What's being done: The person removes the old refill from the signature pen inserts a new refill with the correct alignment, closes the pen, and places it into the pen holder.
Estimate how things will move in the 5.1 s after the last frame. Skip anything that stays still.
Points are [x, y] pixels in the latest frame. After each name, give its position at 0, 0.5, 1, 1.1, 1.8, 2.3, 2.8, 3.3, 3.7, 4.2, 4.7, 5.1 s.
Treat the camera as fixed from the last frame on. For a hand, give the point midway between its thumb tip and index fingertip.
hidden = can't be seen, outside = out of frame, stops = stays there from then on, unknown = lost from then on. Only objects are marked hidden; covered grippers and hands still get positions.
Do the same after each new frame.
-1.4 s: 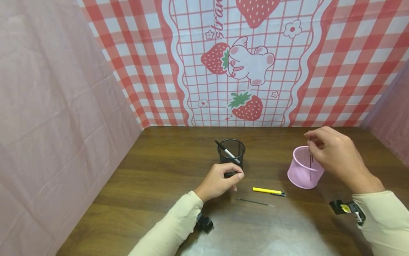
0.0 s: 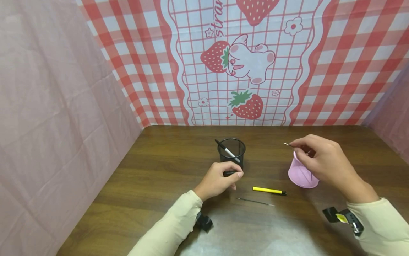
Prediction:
thin pen refill: [296, 148] [291, 150] [282, 157] [282, 158] [278, 160] [275, 158] [272, 160] [268, 165] [264, 170] [262, 173] stops
right hand: [295, 149] [291, 153] [282, 159] [282, 160] [278, 162] [278, 161] [276, 162] [272, 167] [268, 171] [267, 174] [265, 175] [264, 175]

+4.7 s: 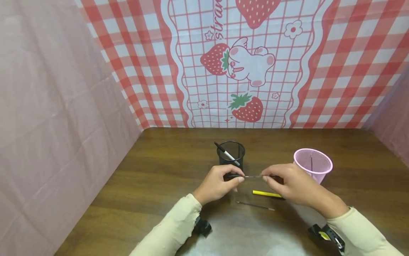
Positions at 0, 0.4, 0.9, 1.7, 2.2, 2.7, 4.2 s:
thin pen refill: [259, 176] [258, 177] [254, 178] [250, 181] [252, 178] stops
right hand: [265, 178] [264, 179] [260, 181] [255, 184] [263, 180] [263, 179] [259, 180]

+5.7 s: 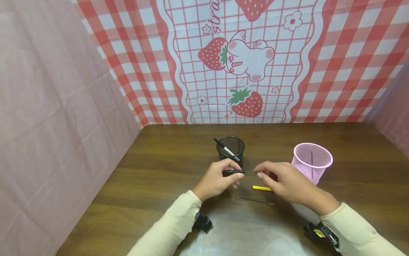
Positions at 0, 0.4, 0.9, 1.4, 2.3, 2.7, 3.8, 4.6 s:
right hand: [259, 173] [261, 171] [262, 173] [266, 181] [267, 189] [268, 190] [271, 190] [272, 183]

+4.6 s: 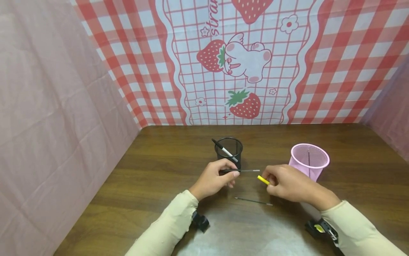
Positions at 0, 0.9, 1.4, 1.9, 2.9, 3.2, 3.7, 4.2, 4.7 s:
yellow pen barrel: [265, 181] [264, 174] [266, 171] [267, 170] [268, 174] [268, 172] stops
right hand: [270, 184] [268, 176] [270, 172] [270, 171] [266, 174] [268, 173] stops

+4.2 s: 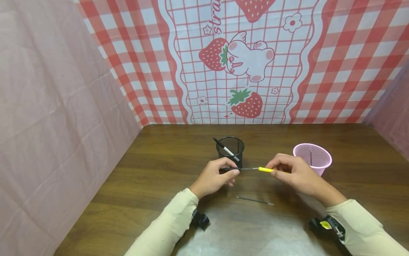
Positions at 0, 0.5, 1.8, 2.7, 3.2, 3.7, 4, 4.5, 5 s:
yellow pen barrel: [270, 170] [269, 170] [266, 171] [263, 173] [262, 173] [261, 174] [261, 173] [260, 174] [257, 175]
right hand: [272, 171] [271, 171] [265, 169] [263, 174] stops

